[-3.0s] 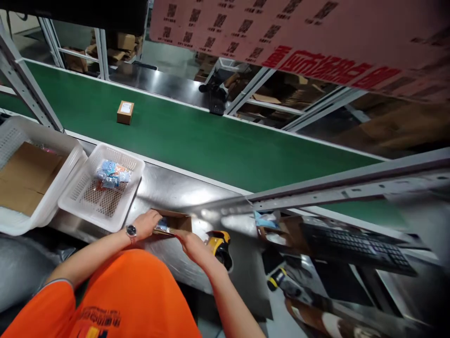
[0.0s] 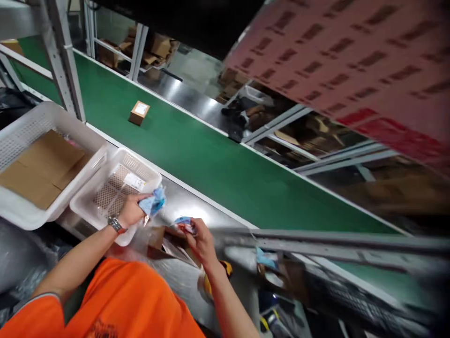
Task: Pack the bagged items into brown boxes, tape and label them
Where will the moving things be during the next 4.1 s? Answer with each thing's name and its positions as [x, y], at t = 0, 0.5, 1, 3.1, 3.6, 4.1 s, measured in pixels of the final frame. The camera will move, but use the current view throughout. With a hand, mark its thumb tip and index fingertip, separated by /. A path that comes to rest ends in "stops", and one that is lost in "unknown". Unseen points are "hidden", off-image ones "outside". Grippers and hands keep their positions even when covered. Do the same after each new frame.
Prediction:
small brown cardboard box: [169, 245] [187, 254] [176, 248] [175, 256] [170, 252] [168, 251]
blue bagged item: [153, 201] [186, 256] [188, 254] [177, 258] hidden hidden
blue and pink bagged item: [185, 224] [205, 265] hidden hidden [174, 256] [170, 250]
left hand: [152, 206]/[155, 201] [177, 246]/[176, 247] [178, 256]/[177, 251] [166, 259]/[165, 256] [167, 240]/[165, 243] [163, 262]/[162, 234]
right hand: [183, 226]/[181, 221] [201, 259]/[197, 249] [197, 263]/[192, 244] [187, 273]/[183, 255] [177, 262]/[180, 249] [174, 252]/[176, 247]

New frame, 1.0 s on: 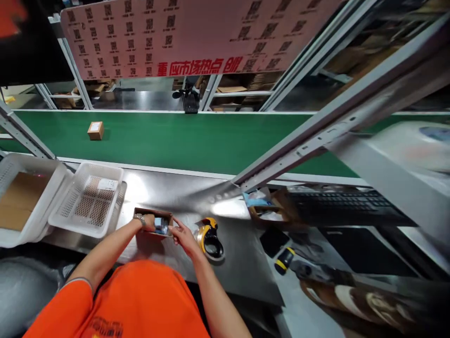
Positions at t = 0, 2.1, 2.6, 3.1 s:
blue bagged item: [160, 224] [150, 230] hidden hidden
left hand: [155, 230]/[154, 227] [144, 237]/[144, 235] [144, 221]/[145, 226] [144, 242]/[141, 219]
right hand: [168, 227]/[169, 217] [164, 241]/[163, 229] [153, 235]/[161, 226] [150, 228]/[157, 225]

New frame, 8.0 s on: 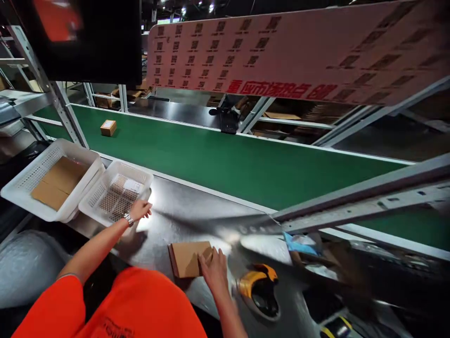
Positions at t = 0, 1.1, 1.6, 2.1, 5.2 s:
small brown cardboard box: [191, 259] [196, 243] [196, 238] stops
white shipping label: [134, 186] hidden [176, 231] [218, 273] hidden
right hand: [199, 252]/[208, 248] [186, 245]/[198, 232] [181, 232]/[180, 242] [228, 326]/[215, 310] unknown

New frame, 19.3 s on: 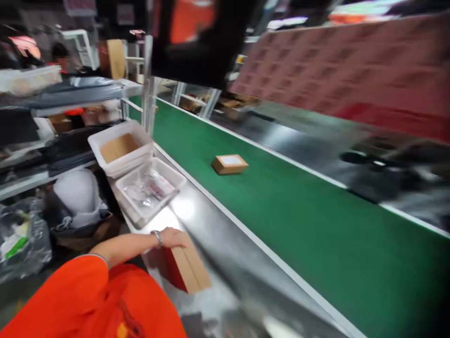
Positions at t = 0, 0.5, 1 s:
yellow tape dispenser: hidden outside [199, 266]

